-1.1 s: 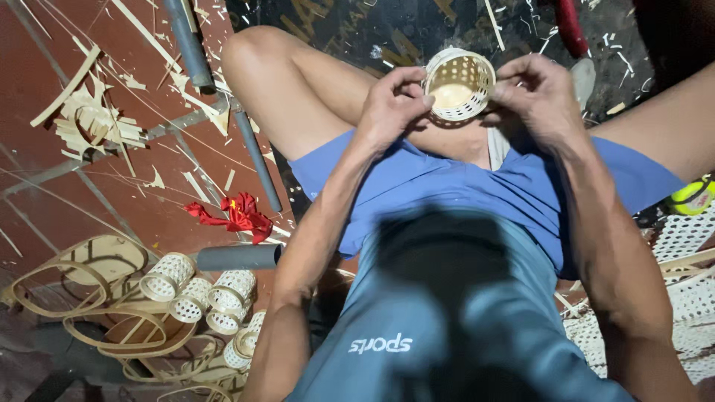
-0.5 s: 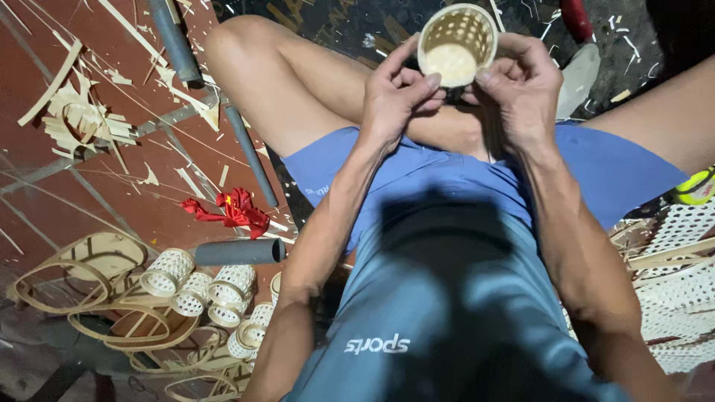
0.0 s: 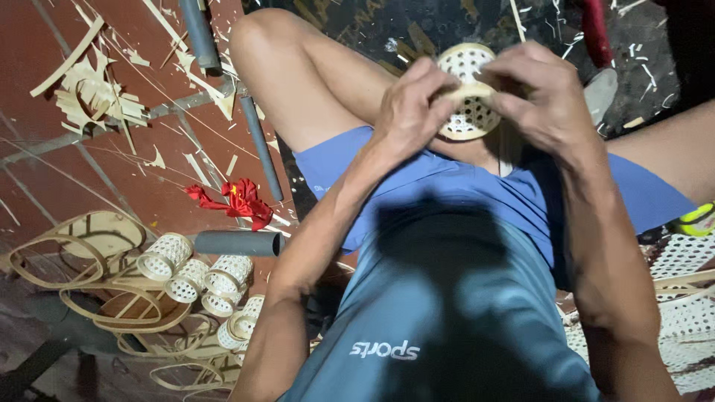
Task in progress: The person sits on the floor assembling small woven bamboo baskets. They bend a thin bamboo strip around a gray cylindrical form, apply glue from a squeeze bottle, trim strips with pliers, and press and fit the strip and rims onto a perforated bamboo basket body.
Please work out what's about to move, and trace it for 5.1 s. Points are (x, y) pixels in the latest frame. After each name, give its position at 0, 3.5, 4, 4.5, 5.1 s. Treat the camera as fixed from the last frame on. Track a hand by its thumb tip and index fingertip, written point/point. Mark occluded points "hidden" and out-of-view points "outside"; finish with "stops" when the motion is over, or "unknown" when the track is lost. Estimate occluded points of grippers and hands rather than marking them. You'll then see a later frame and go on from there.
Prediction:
small perforated bamboo basket: (467, 93) hidden hidden hidden outside
left hand: (452, 102)/(450, 83) outside outside outside outside

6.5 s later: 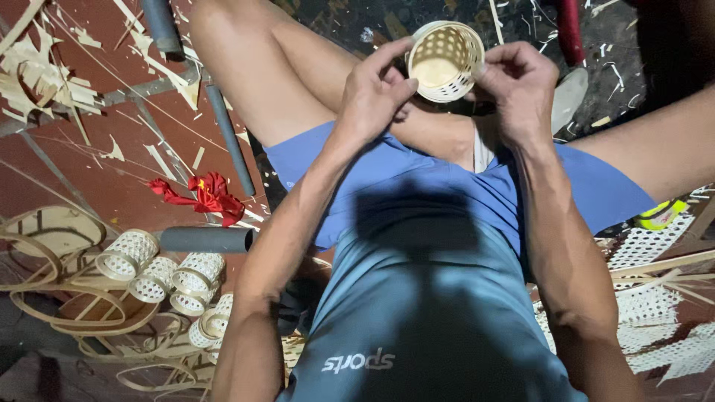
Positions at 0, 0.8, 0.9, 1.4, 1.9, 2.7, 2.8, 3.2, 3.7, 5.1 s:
small perforated bamboo basket: (445, 61) (432, 80) (421, 81) (421, 91) (417, 90) (415, 93) (413, 95) (401, 95) (397, 93) (447, 89)
left hand: (414, 82)/(411, 45) (412, 84)/(412, 59) (407, 63)/(412, 37) (399, 77)/(424, 54) (385, 87)/(417, 68) (389, 79)/(410, 65) (393, 80)/(406, 69) (397, 70)/(388, 51) (392, 52)/(385, 43) (421, 83)/(427, 65)
right hand: (475, 64)/(482, 62) (443, 64)/(450, 48) (433, 56)/(439, 45) (434, 83)/(430, 55) (432, 96)/(420, 66) (417, 77)/(420, 62) (405, 81)/(421, 66) (409, 87)/(403, 64) (401, 79)/(394, 60) (473, 92)/(482, 82)

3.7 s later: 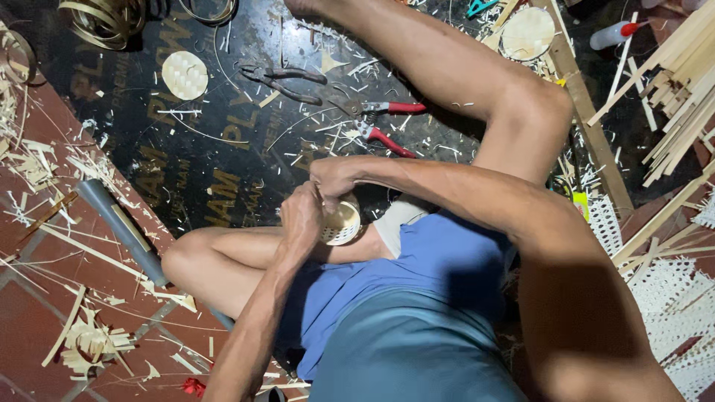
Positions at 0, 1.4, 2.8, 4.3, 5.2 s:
small perforated bamboo basket: (338, 220) (349, 214) stops
left hand: (321, 196)/(313, 194) (347, 207)/(346, 193) (349, 215)/(342, 194) (287, 224)/(284, 216) (209, 260)/(203, 254)
right hand: (335, 210)/(326, 200) (384, 195)/(387, 186) (389, 179)/(387, 181) (424, 150)/(425, 149) (457, 48)/(460, 48)

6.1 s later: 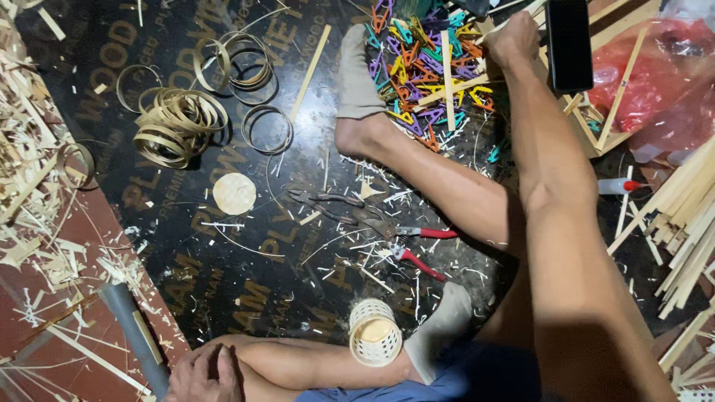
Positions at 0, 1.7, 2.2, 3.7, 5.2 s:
long thin bamboo strip: (508, 22) outside (292, 360) outside outside
left hand: (225, 351)/(216, 348) (240, 361)/(243, 344) (377, 345)/(380, 332) outside (314, 364)/(308, 354)
right hand: (484, 35)/(503, 26) (480, 224)/(476, 216) (585, 279)/(581, 270) (573, 286)/(570, 265) (515, 331)/(507, 324)

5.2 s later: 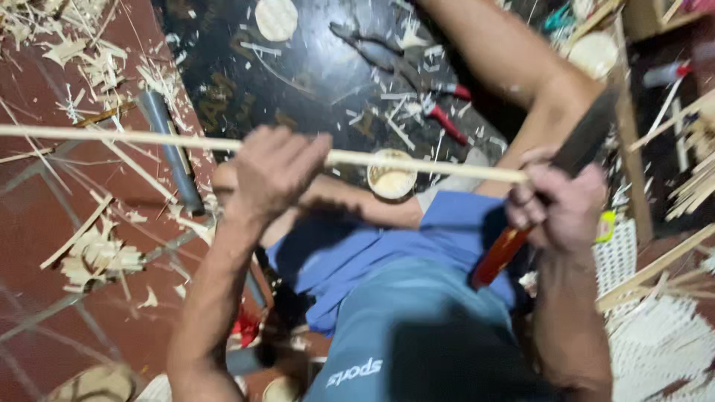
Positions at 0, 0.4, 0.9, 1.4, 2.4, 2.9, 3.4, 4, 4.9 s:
long thin bamboo strip: (257, 146) (243, 120) outside outside stops
knife with red-orange handle: (544, 190) (618, 129) (694, 67) (654, 20) outside outside outside outside outside
left hand: (337, 163)/(334, 150) (350, 153)/(341, 129) (302, 138)/(297, 120) (300, 171)/(293, 164) (302, 173)/(296, 166) (304, 173)/(296, 165) (303, 173)/(294, 167) (303, 173)/(294, 165) (301, 168)/(293, 162)
right hand: (528, 173)/(522, 167) (522, 197)/(515, 170) (706, 26)/(700, 34) outside outside outside outside outside outside

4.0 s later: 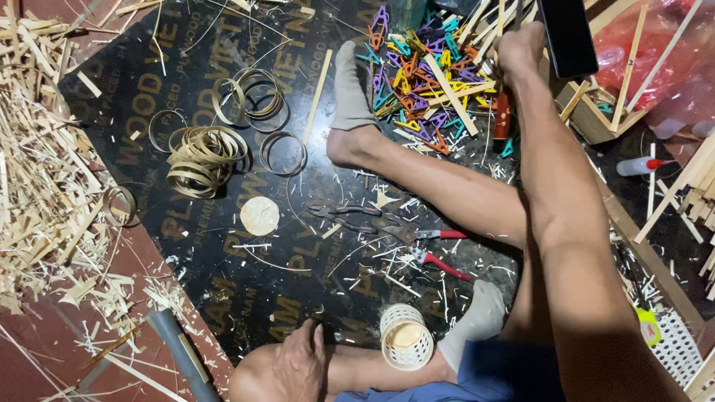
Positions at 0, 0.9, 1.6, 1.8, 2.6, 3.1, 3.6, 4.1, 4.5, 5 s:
knife with red-orange handle: (508, 73) (500, 76) hidden hidden hidden (486, 31) (502, 43) (498, 28) (496, 19) (446, 193)
long thin bamboo strip: hidden hidden hidden hidden hidden hidden hidden hidden outside (493, 76)
left hand: (318, 328)/(308, 320) (315, 325)/(306, 318) (318, 332)/(308, 324) (317, 337)/(308, 328) (318, 351)/(308, 339) (322, 340)/(312, 330) (321, 328)/(311, 319) (326, 338)/(315, 326) (323, 329)/(311, 319) (351, 292)/(345, 278)
right hand: (499, 37)/(498, 38) (391, 72)/(387, 78) (348, 55)/(326, 74) (345, 56)/(321, 67) (358, 71)/(348, 105) (351, 62)/(337, 88) (351, 57)/(332, 51) (354, 52)/(345, 56) outside (423, 175)/(433, 168)

